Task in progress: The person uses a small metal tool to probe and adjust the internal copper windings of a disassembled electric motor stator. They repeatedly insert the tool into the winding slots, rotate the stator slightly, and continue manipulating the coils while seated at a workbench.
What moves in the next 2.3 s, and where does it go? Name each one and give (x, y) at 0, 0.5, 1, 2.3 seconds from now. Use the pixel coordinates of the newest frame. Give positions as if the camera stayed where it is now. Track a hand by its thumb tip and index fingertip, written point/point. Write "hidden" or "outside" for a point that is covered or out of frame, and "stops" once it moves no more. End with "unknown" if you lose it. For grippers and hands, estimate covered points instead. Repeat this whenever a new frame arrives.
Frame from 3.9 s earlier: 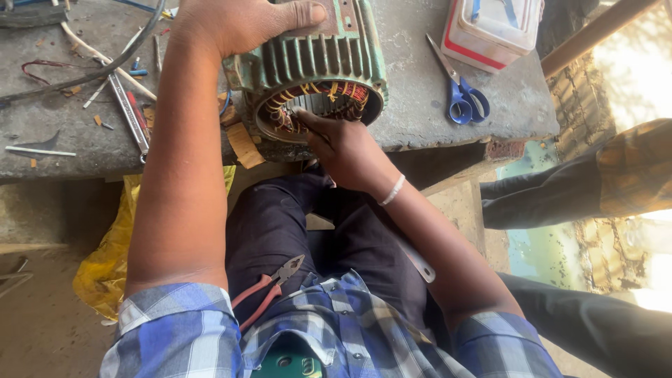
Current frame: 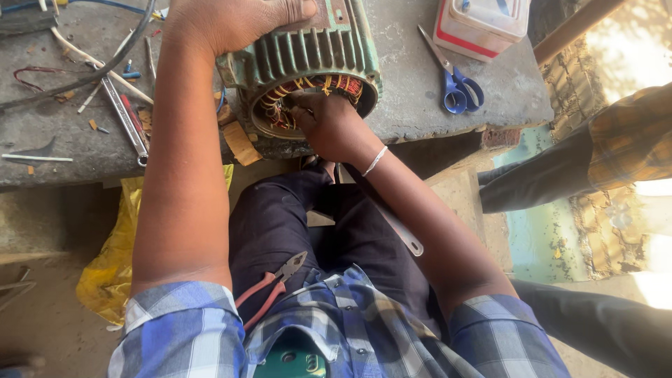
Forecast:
green electric motor stator: (304, 59) (299, 61) (295, 62) (292, 68)
flat metal hacksaw blade: (364, 185) (365, 216) (393, 227) hidden
right hand: (297, 114)/(290, 98) (304, 135)/(300, 108) (363, 180)/(366, 150) (427, 157)/(427, 130)

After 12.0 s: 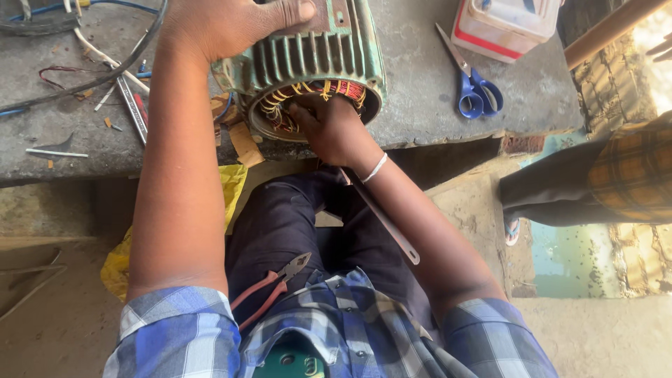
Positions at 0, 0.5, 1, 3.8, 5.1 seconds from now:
green electric motor stator: hidden hidden (324, 58) (307, 64) (316, 67)
flat metal hacksaw blade: (360, 189) (356, 186) hidden (361, 239) (383, 231)
right hand: (294, 114)/(291, 104) (291, 107)/(292, 102) (336, 179)/(324, 152) (326, 216)/(323, 188) (330, 174)/(330, 132)

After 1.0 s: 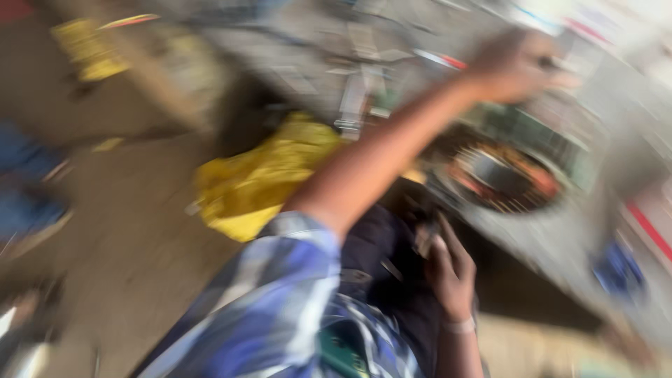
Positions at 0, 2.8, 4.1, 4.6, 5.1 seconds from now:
green electric motor stator: (517, 147) (495, 142) (495, 149) (498, 147) (502, 146)
flat metal hacksaw blade: hidden (411, 301) (449, 307) (458, 291) (439, 271)
left hand: (606, 81)/(598, 67) (548, 66)/(522, 59) (530, 97)/(509, 56) (536, 95)/(517, 64) (538, 95)/(512, 86)
right hand: (436, 238)/(440, 211) (397, 259)/(410, 236) (440, 229)/(462, 201) (449, 194)/(466, 169) (449, 177)/(456, 168)

